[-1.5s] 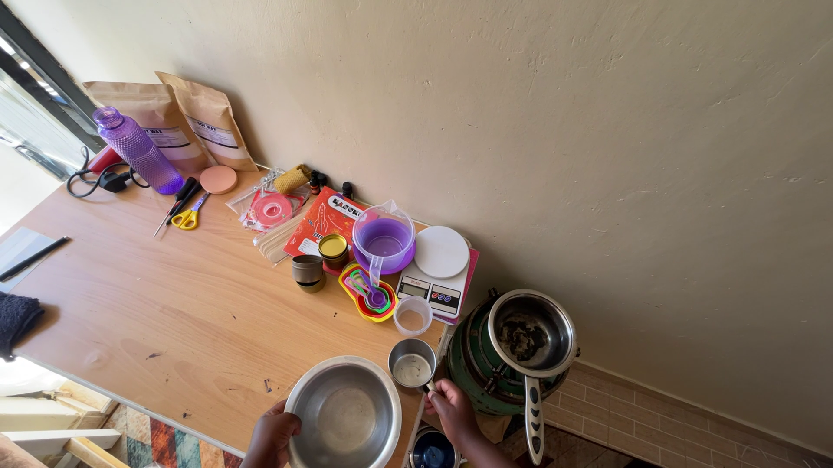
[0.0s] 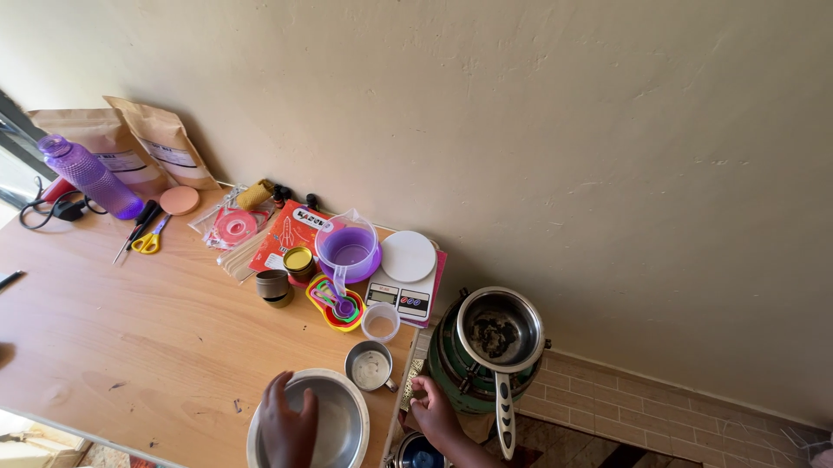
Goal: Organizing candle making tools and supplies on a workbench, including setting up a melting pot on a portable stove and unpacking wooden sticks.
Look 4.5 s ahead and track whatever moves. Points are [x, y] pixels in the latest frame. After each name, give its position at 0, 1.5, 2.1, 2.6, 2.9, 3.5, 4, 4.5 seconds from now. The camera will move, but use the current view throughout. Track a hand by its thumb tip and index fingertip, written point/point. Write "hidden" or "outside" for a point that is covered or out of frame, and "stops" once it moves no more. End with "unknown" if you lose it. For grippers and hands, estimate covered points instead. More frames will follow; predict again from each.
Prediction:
left hand: [307, 393]/[290, 376] [489, 389]/[469, 379] [514, 422]/[506, 421] [510, 441]/[504, 440] [500, 438]/[493, 437] [501, 435]/[495, 434] [504, 439]/[501, 439] [504, 442]/[500, 441]
right hand: [413, 399]/[411, 381] [501, 393]/[504, 399] [500, 402]/[498, 402] [491, 392]/[483, 394] [484, 398]/[479, 398] [486, 395]/[482, 394] stops

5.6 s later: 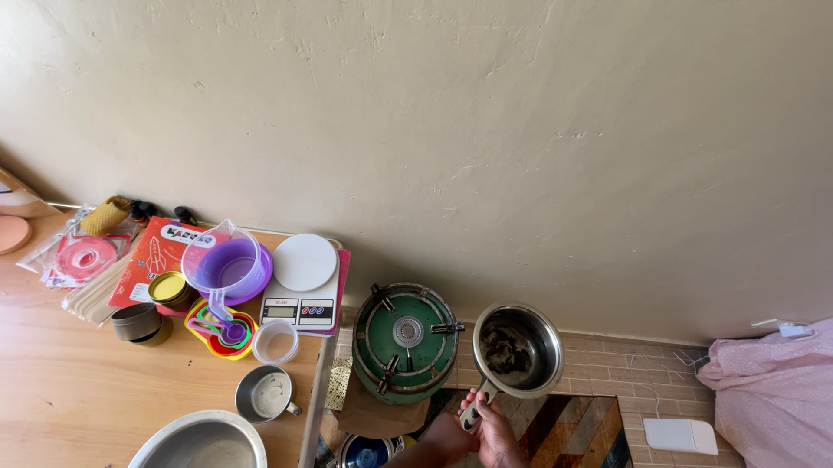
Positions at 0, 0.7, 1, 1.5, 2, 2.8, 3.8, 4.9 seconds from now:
steel saucepan with long handle: [517, 351] [467, 332] [444, 324] [422, 323] [410, 324] stops
left hand: [477, 447]/[471, 444] [457, 437]/[459, 440] [443, 434]/[446, 431] [436, 430]/[437, 428] [436, 428]/[438, 423] [439, 430]/[434, 438] [422, 404]/[420, 403] [399, 410]/[399, 408]
right hand: [481, 392]/[472, 393] [445, 387]/[438, 391] [428, 383]/[421, 385] [412, 384]/[408, 388] [408, 384]/[403, 387] [411, 386]/[405, 390] [412, 385]/[404, 390] [409, 389]/[403, 402]

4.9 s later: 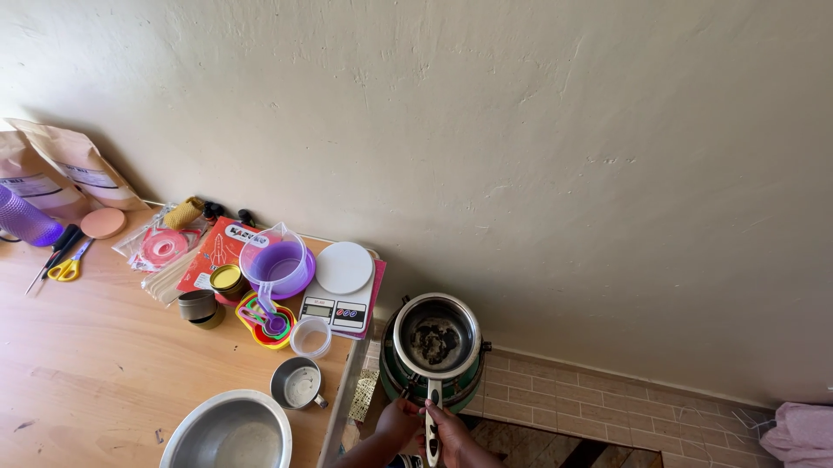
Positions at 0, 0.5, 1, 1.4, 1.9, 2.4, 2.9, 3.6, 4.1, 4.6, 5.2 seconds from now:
clear packet of wooden sticks: [169, 278] [169, 278] [169, 278] [169, 278] [169, 278] [169, 278] [169, 278] [169, 278] [169, 278] [188, 280] [180, 272]
left hand: [417, 418]/[417, 416] [425, 415]/[421, 413] [431, 415]/[427, 413] [423, 418]/[416, 417] [372, 409]/[373, 405] [333, 422]/[338, 418] [335, 454]/[339, 450] [215, 395]/[228, 389] [136, 284]/[142, 287] [171, 283]/[158, 286] [149, 295]/[147, 293]
right hand: [428, 398]/[422, 411] [419, 415]/[425, 410] [427, 413]/[430, 405] [424, 418]/[447, 413] [384, 404]/[395, 389] [360, 423]/[363, 408] [361, 444]/[365, 429] [290, 392]/[294, 380] [195, 305]/[197, 301] [182, 292]/[189, 284] [177, 287]/[178, 279]

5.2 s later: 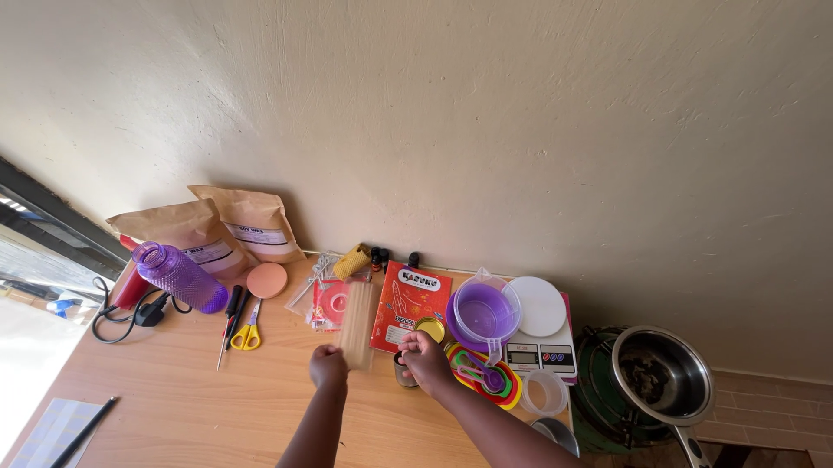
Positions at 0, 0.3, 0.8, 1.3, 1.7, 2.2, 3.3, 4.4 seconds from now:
clear packet of wooden sticks: [357, 325] [342, 331] [394, 384] [437, 442] [459, 452] outside outside [409, 463]
left hand: [336, 354]/[335, 353] [325, 371]/[316, 379] [369, 404]/[365, 392] [418, 392]/[423, 386] [434, 416]/[440, 403] outside/[502, 461] [436, 437]/[440, 407] [395, 423]/[394, 429]
right hand: [406, 353]/[401, 343] [388, 348]/[390, 343] [391, 393]/[394, 368] [467, 450]/[450, 433] outside/[504, 457] outside outside outside

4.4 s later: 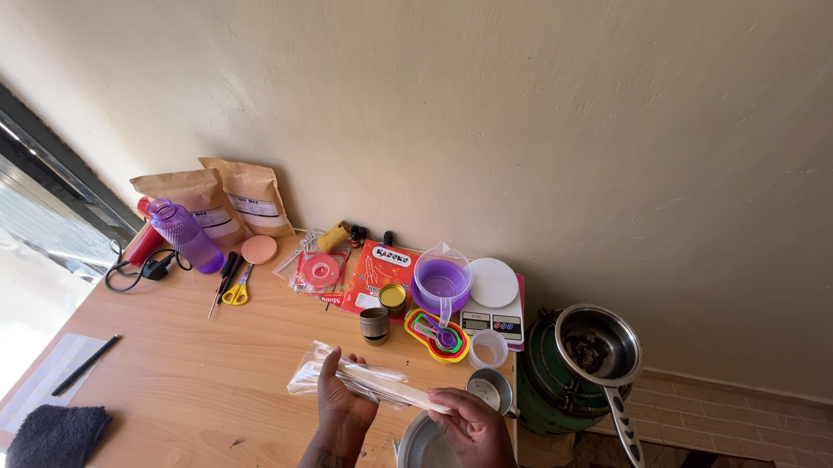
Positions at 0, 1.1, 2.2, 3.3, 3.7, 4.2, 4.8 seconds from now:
clear packet of wooden sticks: [349, 377] [358, 366] [330, 276] [339, 266] stops
bunch of wooden sticks: [394, 391] [394, 374] [448, 358] [386, 332] [405, 356] [411, 362] [419, 365]
small stack of wooden sticks: hidden hidden hidden [369, 331] [377, 353] stops
left hand: [342, 348]/[342, 355] [350, 341]/[364, 342] [323, 275]/[326, 276] [407, 355]/[411, 342] [420, 379]/[423, 366] [414, 385]/[416, 373] [408, 384]/[416, 374]
right hand: [432, 417]/[428, 397] [425, 406]/[422, 391] [505, 391]/[507, 381] [415, 395]/[426, 370] [423, 409]/[430, 396] [418, 411]/[428, 400] [428, 405]/[439, 406]

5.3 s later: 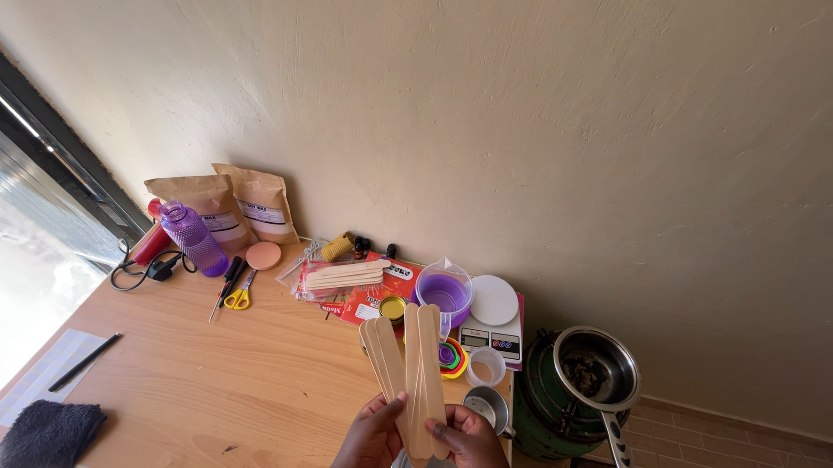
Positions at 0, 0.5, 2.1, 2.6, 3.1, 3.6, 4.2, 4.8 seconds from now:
clear packet of wooden sticks: [345, 276] [345, 276] [345, 276] [345, 276] [345, 276] [336, 288] [331, 287] [372, 359]
bunch of wooden sticks: [423, 378] [436, 381] [364, 380] [346, 381] [329, 365] stops
small stack of wooden sticks: [385, 368] [378, 377] [300, 396] [332, 379] [361, 363] [386, 349] [397, 354] [418, 311]
left hand: [405, 395]/[417, 391] [418, 407]/[417, 389] [322, 400]/[331, 403] unknown
right hand: [430, 420]/[429, 413] [431, 421]/[432, 405] [384, 414]/[392, 408] [357, 420]/[373, 405] unknown

